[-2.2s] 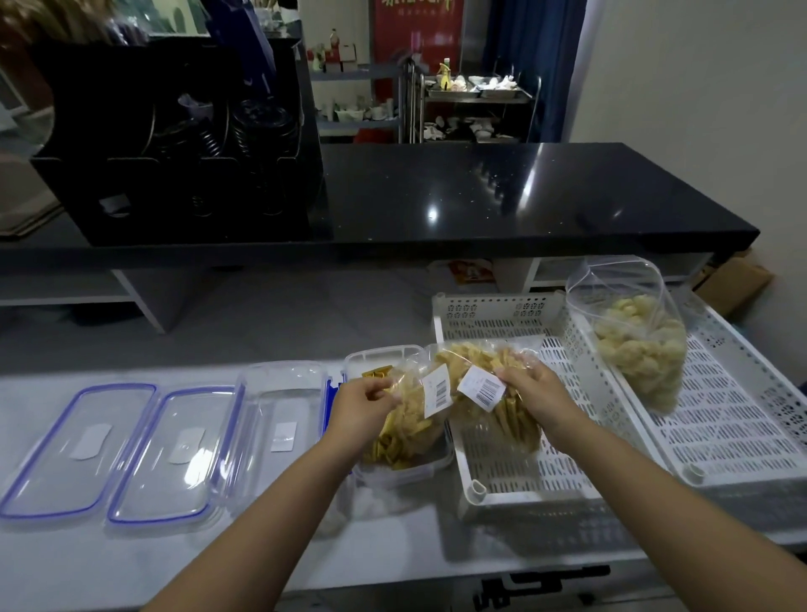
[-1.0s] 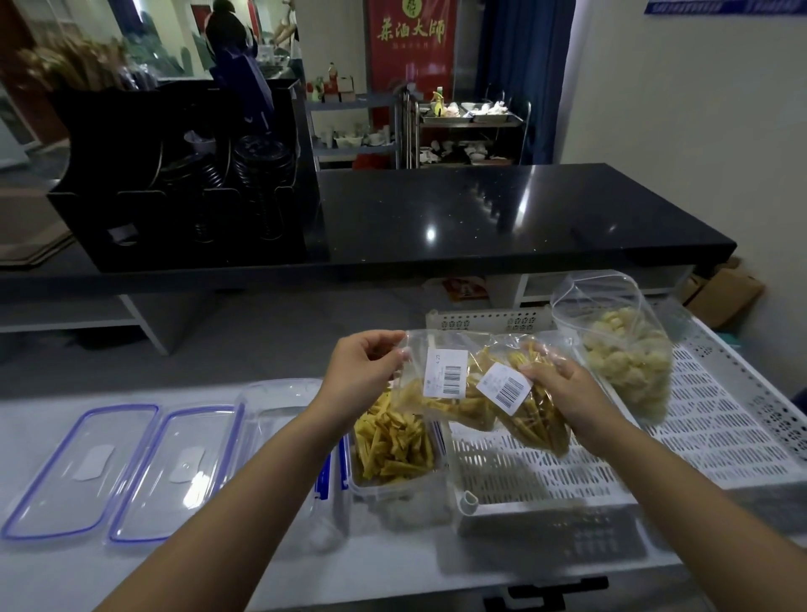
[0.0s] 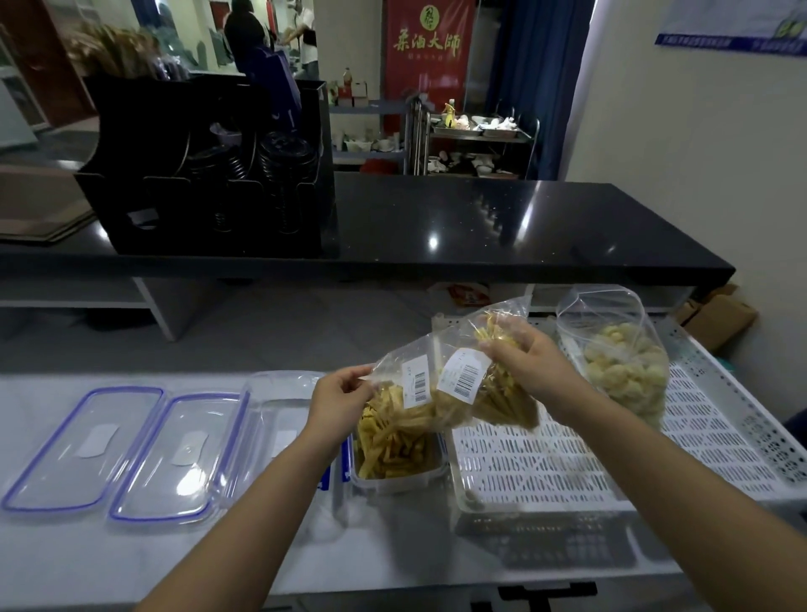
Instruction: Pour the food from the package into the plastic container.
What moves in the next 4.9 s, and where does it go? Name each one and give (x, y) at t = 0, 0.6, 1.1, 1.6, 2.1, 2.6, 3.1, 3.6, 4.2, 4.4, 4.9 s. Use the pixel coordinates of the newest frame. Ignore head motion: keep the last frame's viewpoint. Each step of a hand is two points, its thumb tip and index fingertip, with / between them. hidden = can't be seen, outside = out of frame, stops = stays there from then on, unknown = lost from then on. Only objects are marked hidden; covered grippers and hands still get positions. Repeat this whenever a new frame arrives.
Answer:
clear bag of yellow snack sticks with two barcode labels: (456, 376) (476, 383) (486, 384) (459, 382) (446, 370) (452, 366) (479, 379) (479, 401) (477, 392) (466, 407) (446, 419)
left hand: (375, 379)/(377, 364) (385, 357)/(387, 341) (390, 360)/(393, 343) (372, 393)/(374, 379) (369, 387)/(369, 374) (370, 368)/(373, 361) (388, 379)/(394, 373) (392, 401)/(398, 393) (385, 390)/(386, 376) (377, 397)/(376, 382) (376, 391)/(375, 381)
right hand: (479, 343)/(482, 317) (518, 357)/(516, 343) (533, 359)/(528, 346) (478, 343)/(478, 333) (466, 308)/(462, 333) (493, 305)/(479, 317) (533, 315)/(515, 337) (530, 340)/(514, 350) (535, 328)/(521, 349) (520, 354)/(504, 370) (484, 455)/(466, 410)

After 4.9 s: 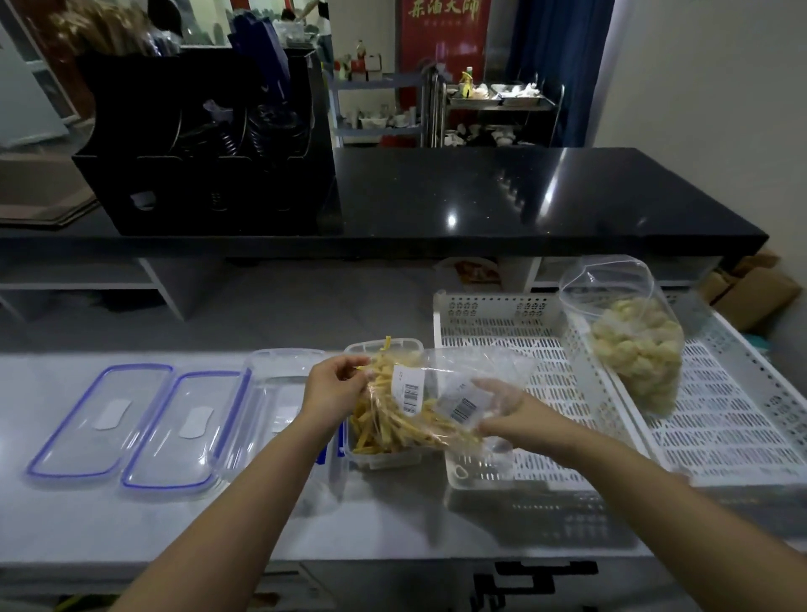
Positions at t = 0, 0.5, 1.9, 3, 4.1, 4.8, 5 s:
clear bag of yellow snack sticks with two barcode labels: (439, 396) (431, 392) (367, 355) (355, 357) (347, 312) (397, 314) (420, 314)
left hand: (368, 367)/(369, 358) (352, 404)/(345, 384) (331, 353)/(332, 358) (339, 384)/(343, 345) (355, 363)/(330, 315) (338, 361)/(344, 354) (354, 349)/(366, 356)
right hand: (475, 433)/(460, 387) (466, 414)/(450, 373) (386, 355)/(382, 340) (362, 345)/(358, 344) (357, 291)/(353, 289) (425, 315)/(420, 308) (453, 329)/(442, 315)

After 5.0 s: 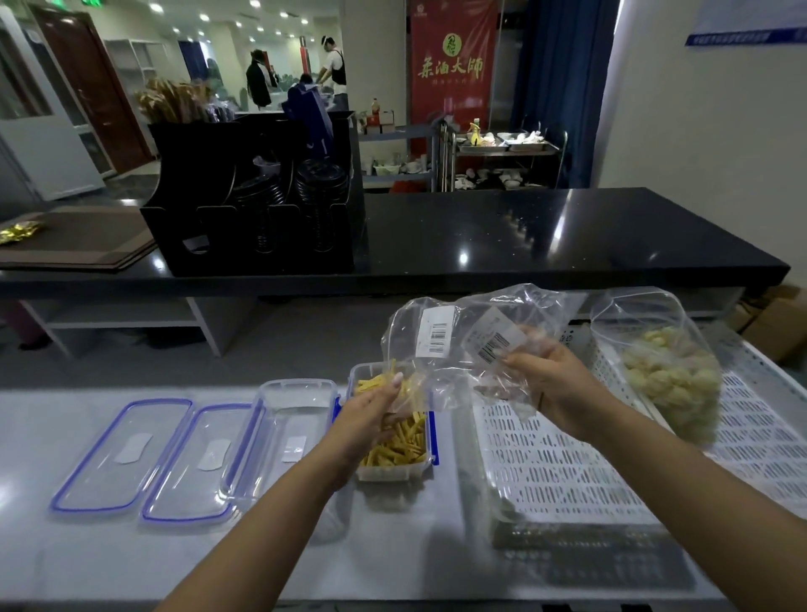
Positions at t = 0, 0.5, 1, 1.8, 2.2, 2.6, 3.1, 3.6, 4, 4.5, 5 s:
clear bag of yellow snack sticks with two barcode labels: (467, 343) (496, 375) (519, 385) (562, 424) stops
clear zip bag of pale round puffs: (661, 366) (661, 366) (661, 366) (661, 366) (661, 366) (669, 352) (687, 346) (684, 309) (529, 370) (251, 557) (288, 518)
left hand: (400, 378)/(409, 386) (416, 369)/(416, 357) (464, 332)/(463, 317) (532, 388)/(524, 353) (581, 373)/(566, 329) (667, 343)/(631, 292) (698, 329)/(663, 305) (706, 362)/(659, 295) (550, 453)/(491, 366) outside/(191, 579) outside/(263, 534)
right hand: (497, 358)/(484, 345) (538, 441)/(528, 410) (577, 408)/(580, 408) (617, 417)/(621, 395) (649, 401)/(645, 380) (698, 385)/(718, 354) (721, 341)/(704, 340) (757, 272)/(727, 279) (600, 316)/(565, 326) outside/(283, 495) outside/(328, 515)

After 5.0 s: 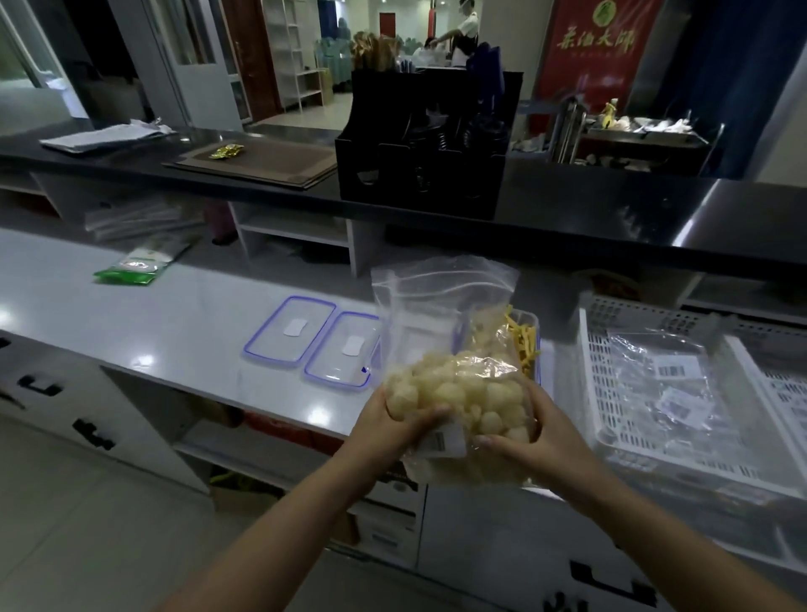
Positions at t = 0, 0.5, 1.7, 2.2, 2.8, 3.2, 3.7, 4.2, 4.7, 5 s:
clear zip bag of pale round puffs: (451, 372) (471, 345) (434, 362) (428, 340) (440, 326) (433, 303) (431, 292) (432, 299) (427, 301) (441, 266)
left hand: (450, 413)/(433, 378) (472, 367)/(464, 352) (425, 331)/(450, 368) (407, 305)/(439, 345) (401, 301)/(428, 342) (405, 315)/(401, 336) (431, 310)/(411, 251) (428, 289)/(434, 274) (418, 281)/(432, 281) (425, 252)/(440, 249)
right hand: (475, 448)/(489, 372) (511, 405)/(517, 332) (441, 308)/(454, 288) (415, 300)/(460, 285) (449, 267)/(444, 277) (440, 227)/(440, 252) (429, 221)/(422, 232) (423, 329)/(431, 303) (417, 297)/(416, 303) (429, 267)/(426, 264)

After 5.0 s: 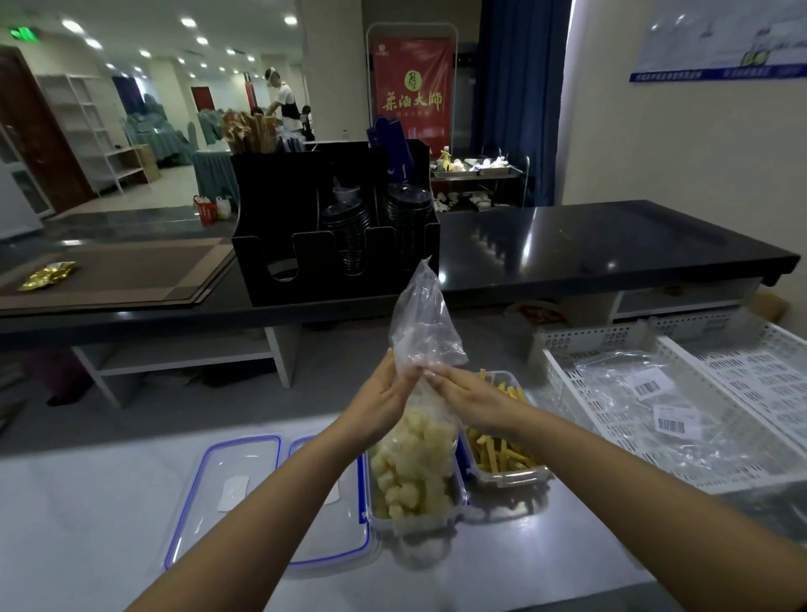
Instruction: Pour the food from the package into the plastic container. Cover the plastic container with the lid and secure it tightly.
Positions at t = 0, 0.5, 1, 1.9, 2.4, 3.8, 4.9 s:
clear zip bag of pale round puffs: (424, 360) (426, 343) (449, 339) (675, 381) (795, 365) (761, 394) (705, 351)
left hand: (423, 360)/(424, 344) (436, 394)/(412, 345) (440, 408)/(403, 353) (593, 388)/(598, 381) (701, 356)/(696, 342) (793, 413)/(735, 374) (623, 402)/(601, 372)
right hand: (422, 371)/(408, 364) (429, 367)/(416, 352) (451, 359)/(438, 345) (739, 344)/(687, 346) outside outside (615, 379)/(611, 376)

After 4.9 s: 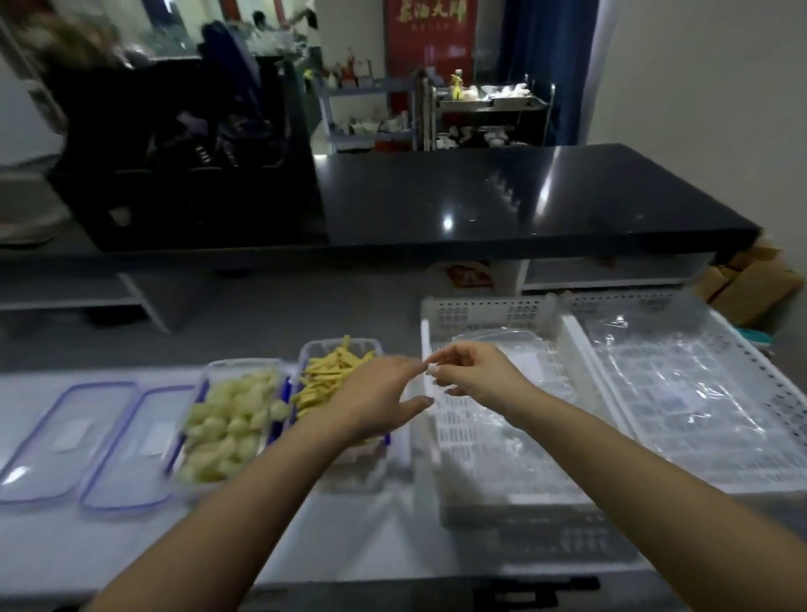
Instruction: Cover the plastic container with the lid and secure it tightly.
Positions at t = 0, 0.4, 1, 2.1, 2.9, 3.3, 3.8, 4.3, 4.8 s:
clear lid with blue rim: (149, 445) (149, 445) (149, 445) (149, 445) (143, 445) (144, 450) (116, 417) (131, 351) (229, 372)
clear plastic container with blue clips: (231, 425) (231, 425) (218, 429) (219, 406) (197, 412) stops
left hand: (434, 394)/(434, 357) (247, 416)/(249, 377) (190, 511)/(177, 402) (221, 477)/(193, 376) (173, 487)/(153, 427) (160, 507)/(157, 454) (98, 498)/(106, 446) (59, 355)/(101, 342) (139, 373)/(157, 358)
right hand: (429, 368)/(428, 364) (280, 390)/(274, 382) (265, 411)/(260, 389) (277, 403)/(262, 379) (279, 401)/(265, 388) (267, 407)/(255, 391) (252, 407)/(246, 391) (220, 357)/(223, 364) (265, 368)/(267, 361)

